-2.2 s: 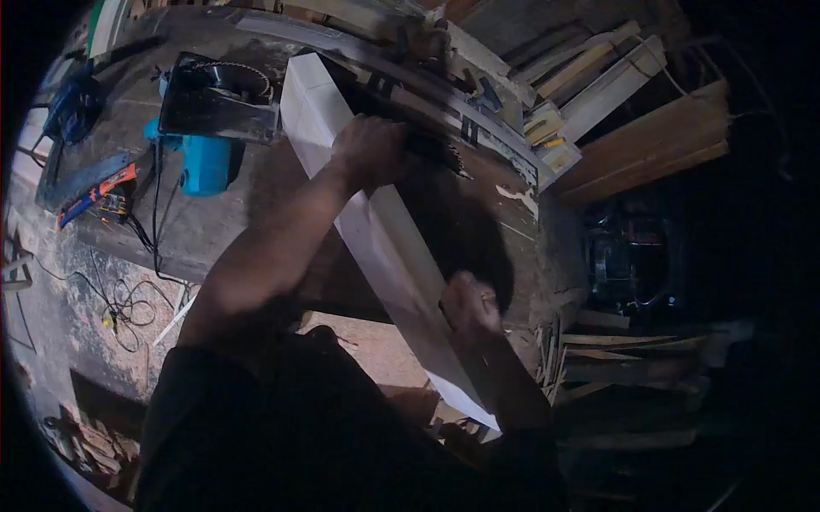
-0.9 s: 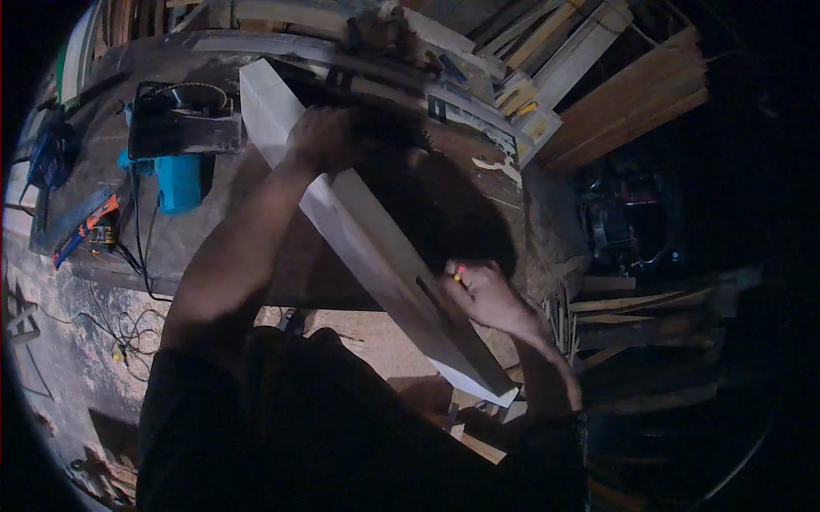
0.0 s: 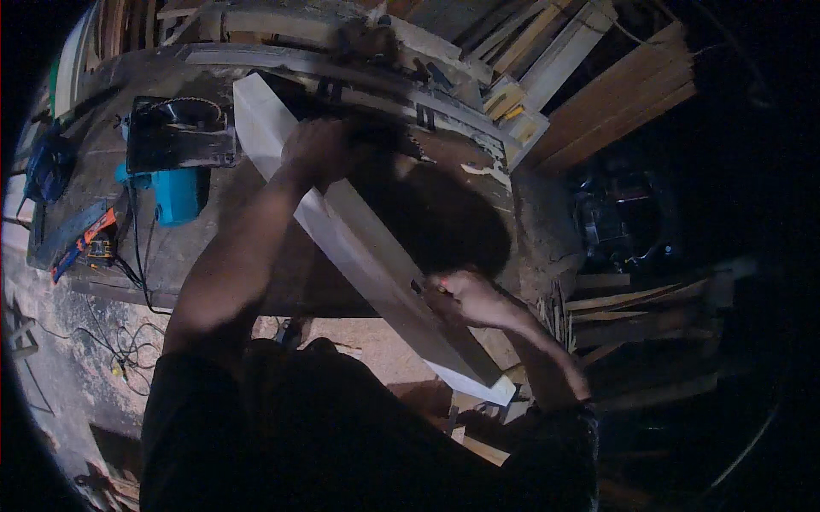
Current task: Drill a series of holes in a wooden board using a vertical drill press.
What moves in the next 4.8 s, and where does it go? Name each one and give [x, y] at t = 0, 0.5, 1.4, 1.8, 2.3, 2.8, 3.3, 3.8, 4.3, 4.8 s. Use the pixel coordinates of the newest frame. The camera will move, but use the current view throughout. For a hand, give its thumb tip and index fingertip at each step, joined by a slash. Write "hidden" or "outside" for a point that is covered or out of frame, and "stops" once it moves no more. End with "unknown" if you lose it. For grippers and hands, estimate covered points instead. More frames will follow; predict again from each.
pale board with mortise slot: [356, 243] [354, 240] [354, 240] [400, 289] [389, 337] [374, 506] [449, 474] [516, 440] [542, 353] [553, 289]
thin yellow hand tool: [442, 288] [533, 270] hidden hidden hidden hidden hidden hidden hidden hidden
left hand: [366, 149]/[358, 132] [448, 394]/[461, 361] [111, 179]/[105, 160] [342, 291]/[396, 252] [349, 346]/[377, 302] [332, 479]/[368, 445] [475, 441]/[494, 421] [558, 372]/[559, 363] [544, 321]/[544, 312] [544, 262]/[540, 252]
right hand: [422, 291]/[433, 289] [565, 265]/[564, 263] [442, 433]/[477, 426] [234, 432]/[238, 430] [248, 464]/[257, 468] outside outside [535, 479]/[538, 477] [589, 355]/[588, 349] [585, 297]/[581, 295]

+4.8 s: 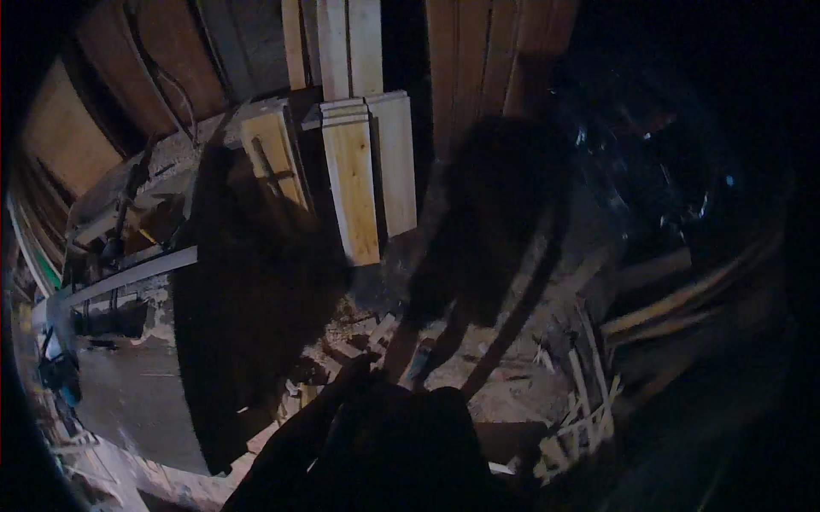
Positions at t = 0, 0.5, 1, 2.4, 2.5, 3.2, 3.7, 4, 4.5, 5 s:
pale board with mortise slot: [428, 418] [479, 312] [428, 205] [401, 163] [399, 160] [399, 160] [399, 160] [399, 160] [399, 160] [401, 150]
left hand: [385, 383]/[385, 363] [355, 323]/[359, 324] [339, 226]/[337, 226] [501, 294]/[495, 304] [503, 299]/[498, 309] [462, 343]/[450, 351] [501, 273]/[499, 281] [495, 254]/[492, 263] [501, 242]/[497, 250] [545, 255]/[544, 263]
right hand: [499, 431]/[504, 417] [506, 323]/[504, 315] [449, 184]/[453, 181] [406, 148]/[397, 141] [411, 157]/[402, 152] [493, 223]/[491, 225] [486, 179]/[484, 181] [457, 161]/[455, 164] [451, 164]/[446, 163] [404, 125]/[396, 112]

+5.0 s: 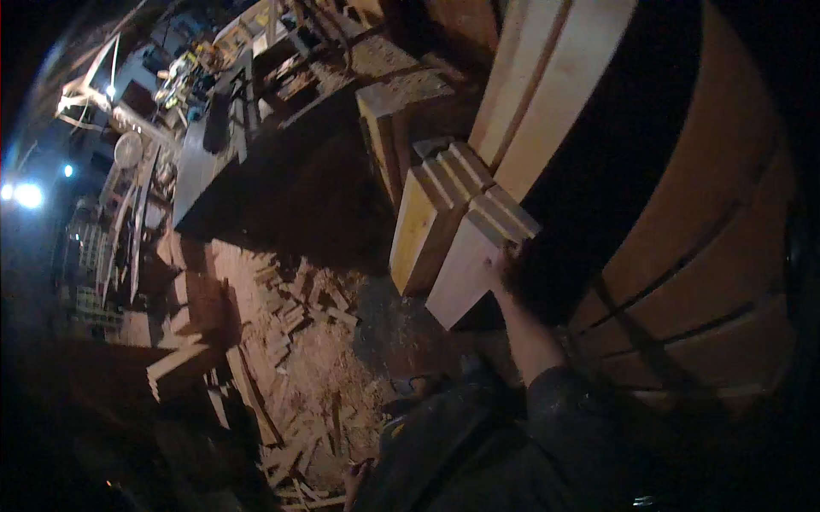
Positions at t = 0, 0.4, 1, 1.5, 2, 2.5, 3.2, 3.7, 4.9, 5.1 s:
pale board with mortise slot: [466, 271] [414, 318] [359, 360] [407, 315] [455, 281] [459, 276] stops
left hand: [368, 461]/[367, 461] [366, 463]/[367, 462] [393, 477]/[400, 477] [417, 460]/[418, 459] [440, 469]/[441, 470] [452, 466]/[452, 465] [487, 487]/[490, 487] [433, 487]/[435, 487] [294, 442]/[299, 443] [270, 434]/[274, 436]
right hand: [489, 259]/[505, 239] [434, 344]/[419, 333] [347, 369]/[339, 373] [409, 296]/[408, 280] [468, 248]/[472, 240] [503, 244]/[493, 216] [505, 385]/[507, 381] [441, 366]/[450, 355] [336, 373]/[347, 368] [340, 368]/[351, 363]

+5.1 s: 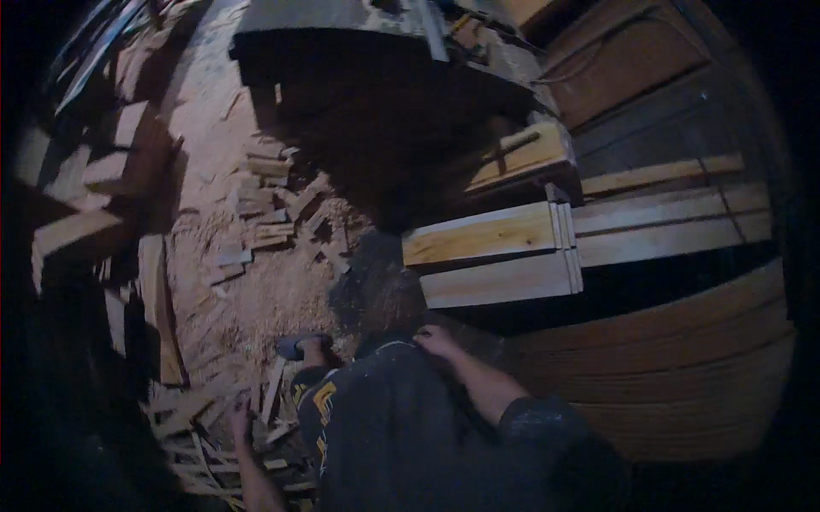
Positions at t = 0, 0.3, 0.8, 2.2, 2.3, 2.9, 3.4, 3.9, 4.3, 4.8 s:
yellow knotty short board: [480, 236] [480, 236] [488, 233] [413, 228] [418, 227] [405, 212] [416, 211] [410, 202] [449, 203] [431, 212]
short tan board: hidden hidden hidden [526, 218] [520, 218] [461, 220] [466, 220] [452, 222] [474, 207] [442, 213]
short tan board: hidden hidden hidden [602, 208] [602, 208] [550, 216] [563, 212] [597, 218] [561, 219] [521, 211]
left hand: [247, 399]/[246, 401] [243, 397]/[240, 396] [305, 357]/[302, 357] [432, 221]/[406, 215] [440, 219]/[411, 214] [453, 223]/[428, 213] [458, 223]/[434, 214] [449, 217]/[427, 210] [484, 235]/[465, 200] [462, 235]/[423, 212]
right hand: [414, 335]/[418, 331] [491, 275]/[495, 272] [531, 239]/[547, 235] [526, 231]/[541, 225] [515, 233]/[527, 224] [554, 243]/[566, 238] [554, 243]/[564, 231] [515, 250]/[523, 237] [492, 251]/[490, 247] [493, 257]/[490, 262]

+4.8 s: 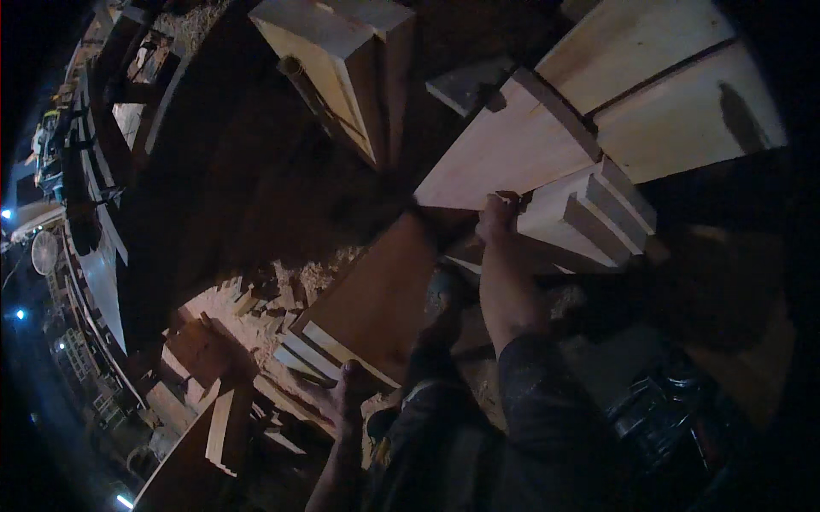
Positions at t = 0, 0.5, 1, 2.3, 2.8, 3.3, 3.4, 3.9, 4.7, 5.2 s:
yellow knotty short board: [302, 367] [316, 333] [394, 237] [434, 217] stops
short tan board: [313, 355] [334, 323] [413, 240] hidden hidden hidden hidden hidden hidden hidden
short tan board: [374, 297] [375, 315] [484, 219] hidden hidden hidden hidden hidden hidden hidden
long golden two-tone plank: [292, 403] [292, 403] [292, 403] [292, 403] [292, 403] [292, 403] [292, 403] [292, 403] [286, 435] [233, 465]
left hand: [346, 370]/[301, 365] [378, 339]/[322, 330] [444, 263]/[367, 254] [404, 424]/[410, 416] [357, 444]/[361, 441] [371, 457]/[374, 455] [364, 464]/[369, 464] [355, 445]/[361, 442] [333, 457]/[338, 451] [261, 476]/[250, 472]
right hand: [494, 192]/[499, 193] [450, 310]/[460, 270] [545, 216]/[543, 182] [435, 296]/[416, 265] [316, 420]/[307, 408] [293, 425]/[294, 418] [290, 426]/[292, 420] [311, 451]/[299, 438] [316, 458]/[307, 445] [284, 443]/[287, 433]

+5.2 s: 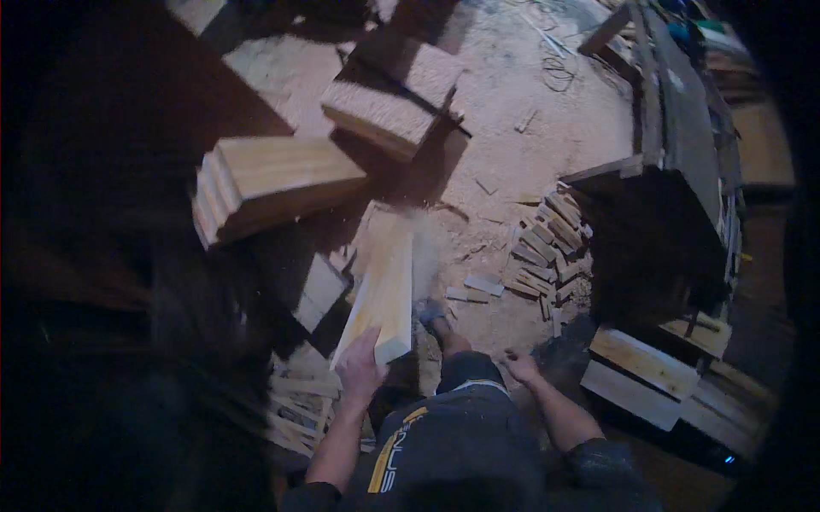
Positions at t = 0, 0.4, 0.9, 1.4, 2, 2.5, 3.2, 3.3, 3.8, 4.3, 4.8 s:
long golden two-tone plank: [382, 288] [420, 287] [573, 177] [602, 67] [653, 2] outside outside outside outside outside outside
left hand: [382, 358]/[374, 330] [387, 329]/[387, 298] [517, 204]/[512, 168] unknown
right hand: [499, 361]/[504, 354] [511, 365]/[515, 358] [559, 245]/[566, 222] [629, 68]/[636, 52] unknown

